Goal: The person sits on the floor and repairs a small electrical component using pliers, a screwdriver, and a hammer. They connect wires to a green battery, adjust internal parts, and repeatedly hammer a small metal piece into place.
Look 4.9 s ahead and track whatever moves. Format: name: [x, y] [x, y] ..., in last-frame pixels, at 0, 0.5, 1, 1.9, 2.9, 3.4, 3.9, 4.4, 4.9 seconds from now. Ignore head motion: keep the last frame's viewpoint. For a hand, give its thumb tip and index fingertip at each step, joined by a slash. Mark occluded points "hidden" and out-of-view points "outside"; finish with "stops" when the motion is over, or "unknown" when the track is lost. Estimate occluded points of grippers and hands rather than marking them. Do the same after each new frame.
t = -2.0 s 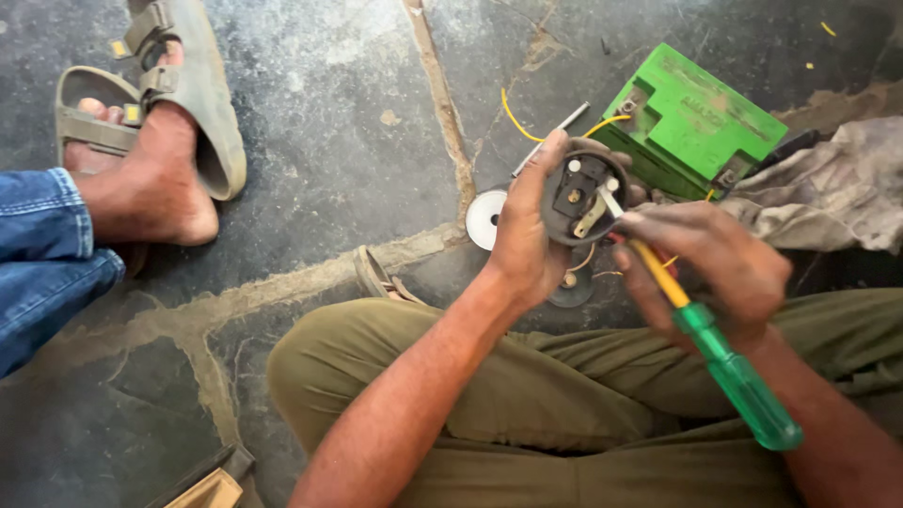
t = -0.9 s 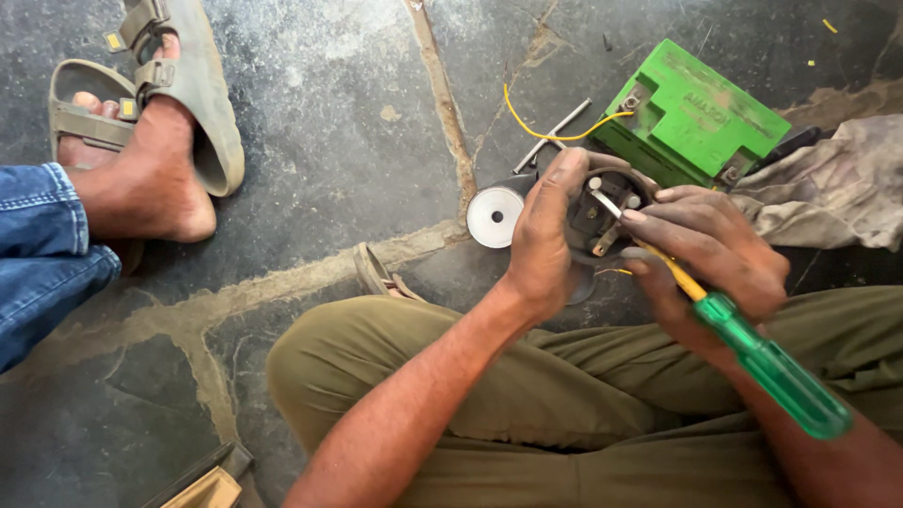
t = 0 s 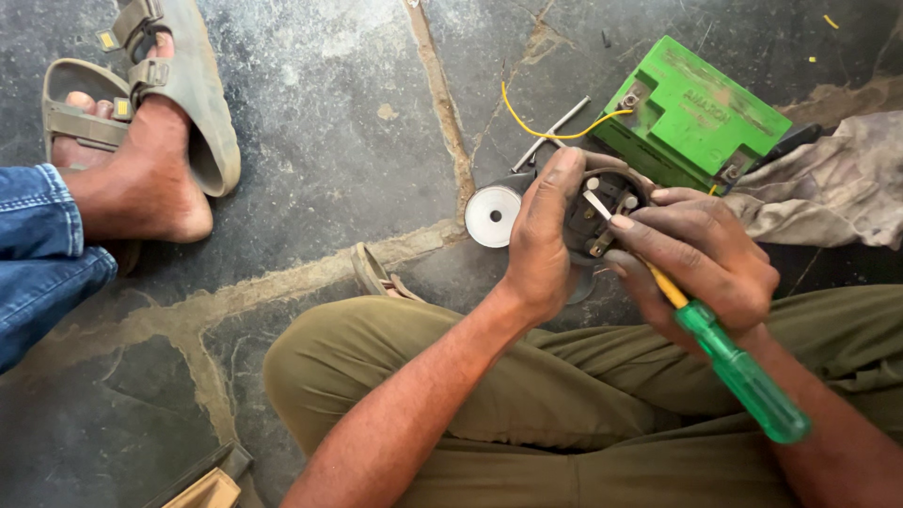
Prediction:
round black horn housing: [602, 209] [597, 207] [593, 210] [589, 211] [462, 131] [475, 140] [481, 134] [546, 162] [570, 185]
green-handled screwdriver: [697, 320] [689, 316] [689, 314] [669, 347] [538, 289] [543, 296] stops
yellow wire: [553, 137] [553, 137] [553, 137] [553, 137] [553, 137] [553, 137] [623, 146] [680, 134] [684, 135]
left hand: [566, 155]/[617, 180] [561, 156]/[611, 179] [556, 160]/[603, 177] [546, 162]/[594, 172] [407, 83]/[451, 80] [435, 88]/[461, 91] [448, 89]/[474, 91] [525, 115]/[550, 117] [561, 166]/[587, 147]
right hand: [610, 249]/[624, 222] [607, 248]/[619, 222] [599, 247]/[617, 223] [588, 268]/[594, 244] [545, 314]/[578, 308] [575, 186]/[549, 138] [580, 194]/[554, 164] [614, 197]/[610, 171] [610, 192]/[606, 172]

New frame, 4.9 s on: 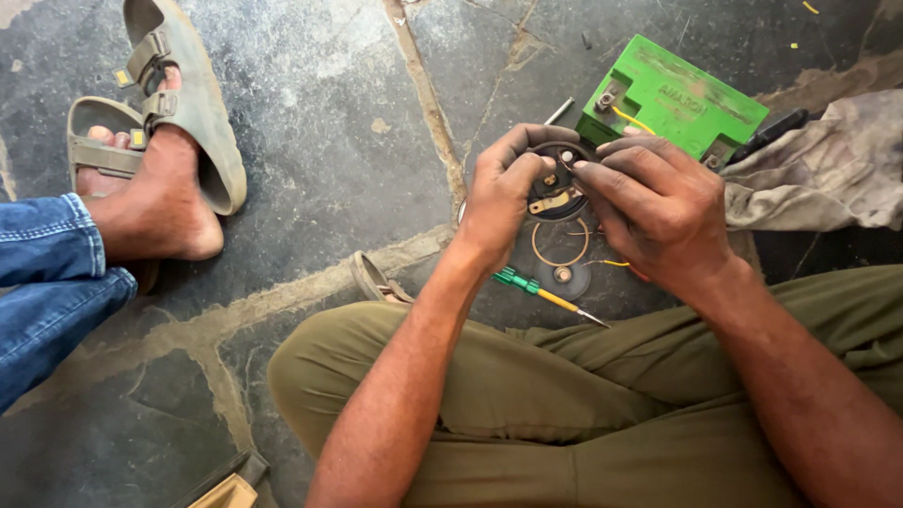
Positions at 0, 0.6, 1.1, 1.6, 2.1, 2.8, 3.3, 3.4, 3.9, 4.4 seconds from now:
round black horn housing: [556, 181] [557, 179] [559, 176] [529, 162] [530, 161] [552, 167] [552, 169] [553, 169] [557, 168] [569, 170]
yellow wire: [636, 123] [638, 120] [642, 122] [612, 182] [620, 183] [650, 158] [650, 150] [636, 130] [632, 187] [639, 133]
yellow wire: [615, 262] [615, 262] [615, 262] [615, 262] [693, 188] [688, 187] [695, 181] hidden hidden hidden
left hand: [545, 163]/[569, 143] [551, 160]/[572, 139] [560, 158]/[574, 136] [537, 142]/[545, 131] [535, 140]/[538, 130] [557, 150]/[558, 134] [558, 150]/[560, 135] [559, 149]/[560, 134] [565, 151]/[571, 132] [576, 156]/[580, 134]
right hand: [590, 185]/[583, 165] [602, 189]/[584, 163] [599, 185]/[590, 161] [599, 191]/[617, 164] [607, 238]/[595, 215] [582, 216]/[572, 191] [591, 210]/[593, 190] [602, 193]/[602, 171] [608, 185]/[612, 171] [603, 188]/[613, 172]

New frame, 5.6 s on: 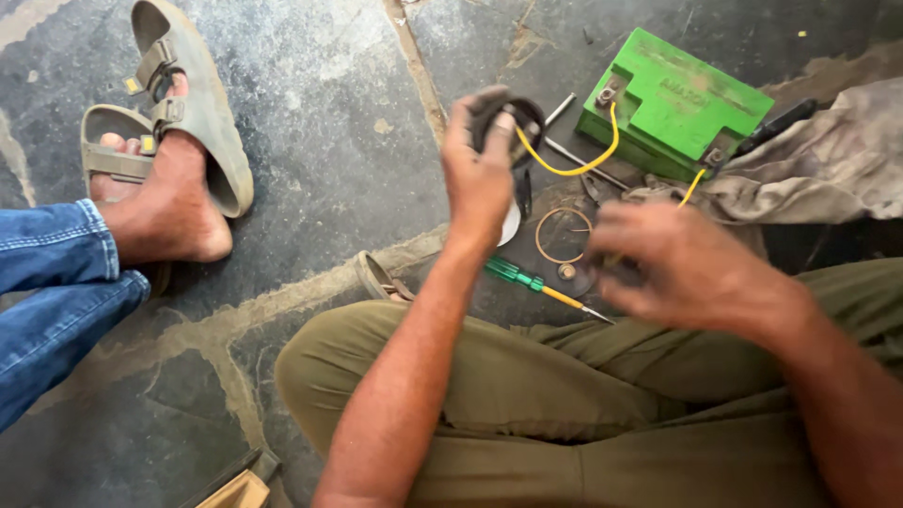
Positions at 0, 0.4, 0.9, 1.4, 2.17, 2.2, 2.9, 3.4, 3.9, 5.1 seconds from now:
round black horn housing: [509, 130] [544, 145] [578, 169] [551, 155] [522, 144] [522, 144] [525, 148] [465, 137] [482, 159] hidden
green-handled screwdriver: [546, 289] [546, 289] [546, 289] [546, 289] [545, 290] [544, 290] [541, 297] [541, 298] [533, 242] hidden
yellow wire: [593, 165] [620, 175] [645, 128] [626, 169] [621, 185] stops
yellow wire: [690, 190] [695, 186] [701, 181] [708, 176] [685, 227] stops
left hand: [509, 118]/[508, 96] [541, 129]/[542, 104] [579, 152]/[587, 130] [543, 138]/[544, 116] [472, 117]/[500, 102] [472, 117]/[498, 104] [487, 122]/[501, 95] [417, 98]/[455, 102] [492, 141]/[488, 134] unknown
right hand: [606, 277]/[604, 260] [633, 187]/[624, 158] [625, 176]/[630, 157] [601, 232]/[614, 220] [567, 316]/[565, 274] [569, 313]/[562, 276] [572, 294]/[567, 281] [568, 295]/[557, 276] [579, 238]/[579, 223] unknown

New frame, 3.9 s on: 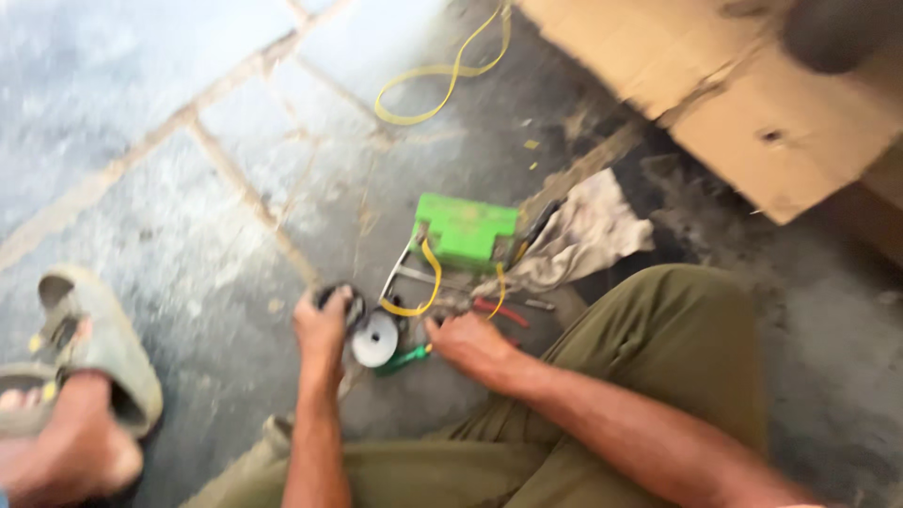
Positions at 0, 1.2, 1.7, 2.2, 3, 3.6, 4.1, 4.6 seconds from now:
round black horn housing: [340, 305] hidden hidden [384, 345] hidden hidden [419, 341] [419, 341]
green-handled screwdriver: [415, 354] hidden hidden [432, 330] stops
right hand: [444, 336]/[441, 325] outside outside outside [438, 301]/[440, 290] [785, 66]/[806, 47] unknown

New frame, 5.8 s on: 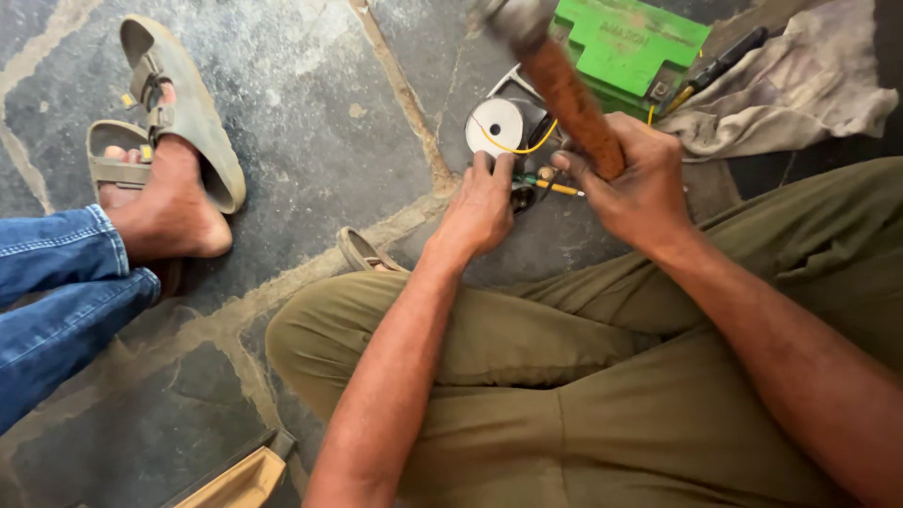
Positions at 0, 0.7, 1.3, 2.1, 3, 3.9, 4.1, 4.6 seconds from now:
wooden-handled ball-peen hammer: [564, 92] [504, 148] [491, 160] [488, 139] [655, 101] [613, 153] [614, 145] [581, 222]
small metal pin: hidden hidden hidden hidden [496, 178] [502, 190] [500, 188] [515, 194]
left hand: [506, 200]/[510, 159] [501, 209]/[515, 159] [504, 209]/[517, 173] [526, 200]/[531, 185] [517, 194]/[513, 191] [513, 204]/[512, 194] stops
right hand: [559, 158]/[577, 142] [535, 183]/[551, 170] [544, 187]/[551, 174] [526, 195]/[539, 159] [629, 135]/[663, 96] [615, 233]/[646, 176] [616, 225]/[638, 172] [600, 283]/[608, 211]

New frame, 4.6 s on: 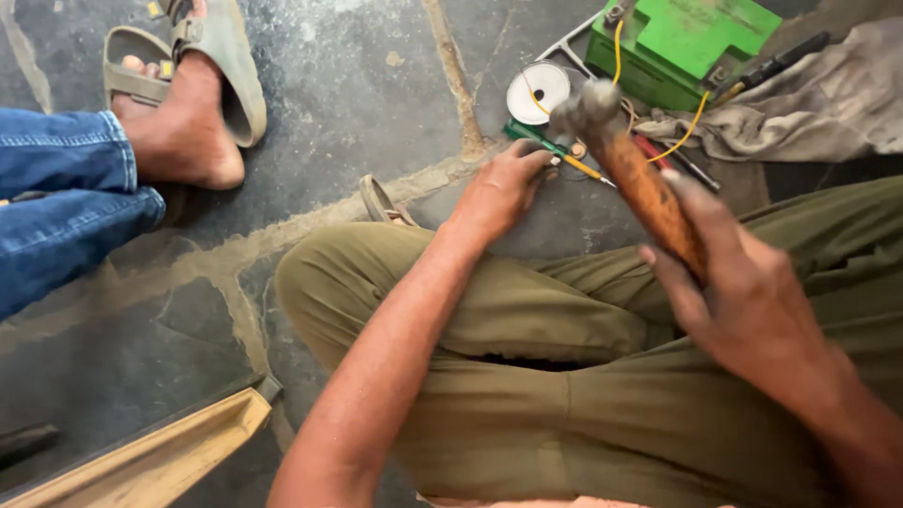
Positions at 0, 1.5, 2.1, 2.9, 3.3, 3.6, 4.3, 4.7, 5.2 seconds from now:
wooden-handled ball-peen hammer: [642, 186] [615, 198] [672, 182] [610, 193] [604, 188] [644, 177] [664, 185] [658, 148] [597, 86]
small metal pin: [553, 161] hidden [563, 167] [562, 155] [562, 149] [561, 144] [541, 150] [529, 153] [593, 144]
left hand: [550, 174]/[553, 158] [545, 171]/[556, 155] [554, 175]/[557, 160] [548, 165]/[548, 150] [550, 166]/[551, 150] [543, 164]/[556, 139] [545, 166]/[547, 151] [546, 173]/[539, 160] [587, 180]/[574, 167]
right hand: [648, 253]/[677, 175] [631, 261]/[646, 174] [667, 253]/[712, 182] [637, 270]/[651, 181] [637, 268]/[645, 179] [667, 260]/[676, 166] [663, 258]/[698, 171] [649, 228]/[687, 177] [583, 152]/[619, 104]

